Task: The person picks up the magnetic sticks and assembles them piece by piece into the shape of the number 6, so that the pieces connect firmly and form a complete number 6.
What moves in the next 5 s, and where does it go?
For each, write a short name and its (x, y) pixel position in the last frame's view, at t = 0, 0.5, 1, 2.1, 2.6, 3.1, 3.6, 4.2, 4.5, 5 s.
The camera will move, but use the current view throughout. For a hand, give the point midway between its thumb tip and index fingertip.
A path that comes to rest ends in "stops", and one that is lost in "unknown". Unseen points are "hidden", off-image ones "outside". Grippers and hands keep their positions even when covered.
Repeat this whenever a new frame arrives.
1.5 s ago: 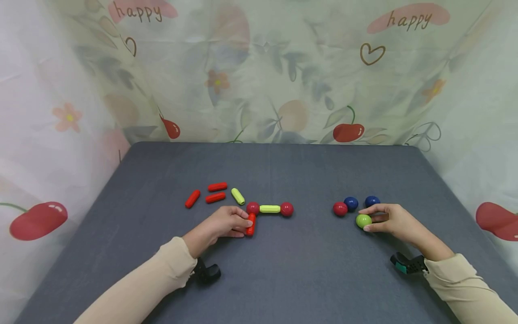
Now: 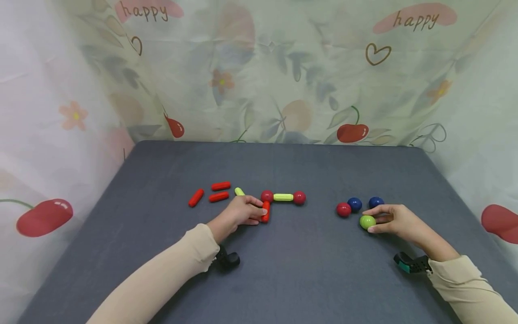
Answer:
green magnetic ball: (367, 221) (367, 221) (325, 221) (269, 227) stops
left hand: (266, 206) (266, 206) (265, 206) (266, 207) (266, 207) (266, 207) (266, 207) (266, 207) (262, 209) (232, 183)
right hand: (360, 220) (359, 221) (319, 220) (267, 225) (263, 224) stops

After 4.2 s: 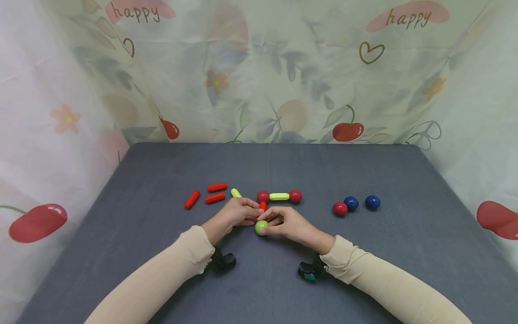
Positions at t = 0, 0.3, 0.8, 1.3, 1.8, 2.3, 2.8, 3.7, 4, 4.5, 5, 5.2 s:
red magnetic stick: (215, 198) (215, 198) (215, 198) (218, 197) (219, 197) (232, 199) (248, 235) (261, 248) stops
left hand: (262, 208) (258, 209) (228, 184) (222, 194) (223, 196) (239, 196) (254, 229) (264, 243) (265, 241) stops

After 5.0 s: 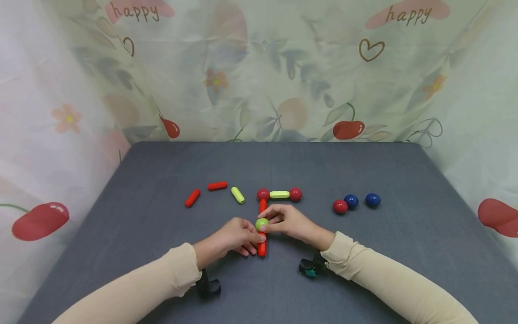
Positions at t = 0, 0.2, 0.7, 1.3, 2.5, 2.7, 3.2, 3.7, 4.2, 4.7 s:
red magnetic ball: (340, 207) (340, 207) (340, 207) hidden (333, 213) (332, 214) (332, 214) (322, 217) (297, 235) (278, 258)
right hand: (260, 221) (260, 221) (265, 216) (306, 191) (328, 207) (326, 210) (325, 211) (316, 214) (292, 232) (273, 254)

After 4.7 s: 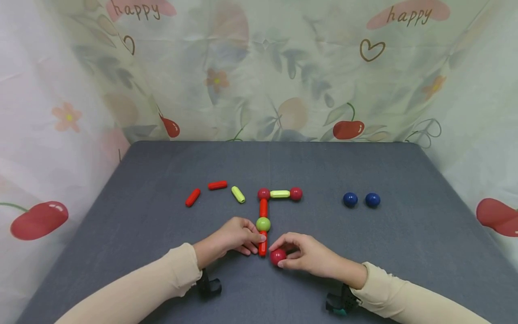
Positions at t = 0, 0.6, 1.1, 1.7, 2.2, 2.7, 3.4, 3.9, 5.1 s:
red magnetic ball: (278, 257) (267, 263) stops
yellow-green magnetic stick: (238, 194) (238, 194) (238, 194) (238, 194) (238, 194) (238, 194) (238, 194) (239, 195) (267, 190)
left hand: (263, 236) (263, 236) (263, 236) (264, 235) (263, 235) (263, 235) (234, 183) (243, 191) (270, 188)
right hand: (273, 253) (263, 259) (259, 260) stops

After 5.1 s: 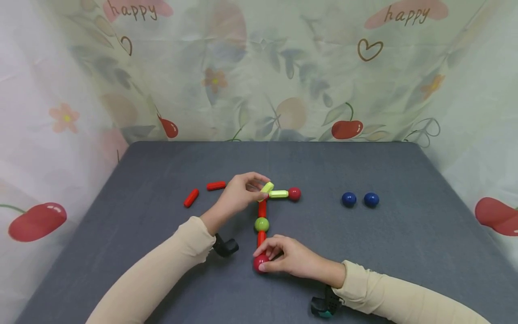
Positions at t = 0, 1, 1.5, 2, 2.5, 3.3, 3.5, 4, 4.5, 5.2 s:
yellow-green magnetic stick: (265, 190) (289, 221) stops
left hand: (269, 188) (292, 220) (292, 218) (285, 202) (267, 204) (266, 212) stops
right hand: (257, 258) (258, 257) (258, 258) (257, 257) (257, 258) (259, 256) (265, 246) (279, 214) (281, 220) (284, 220)

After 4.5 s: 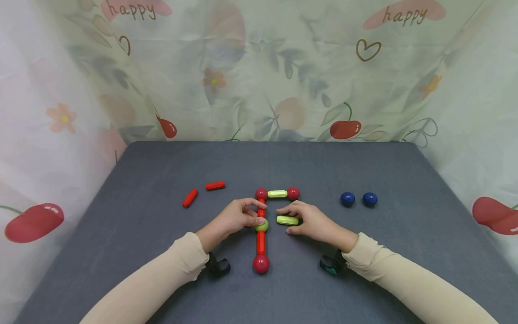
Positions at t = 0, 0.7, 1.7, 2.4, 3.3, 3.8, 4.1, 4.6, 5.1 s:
left hand: (266, 212) (265, 212) (266, 212) (266, 212) (266, 212) (260, 203) (230, 177) (199, 188) (195, 197)

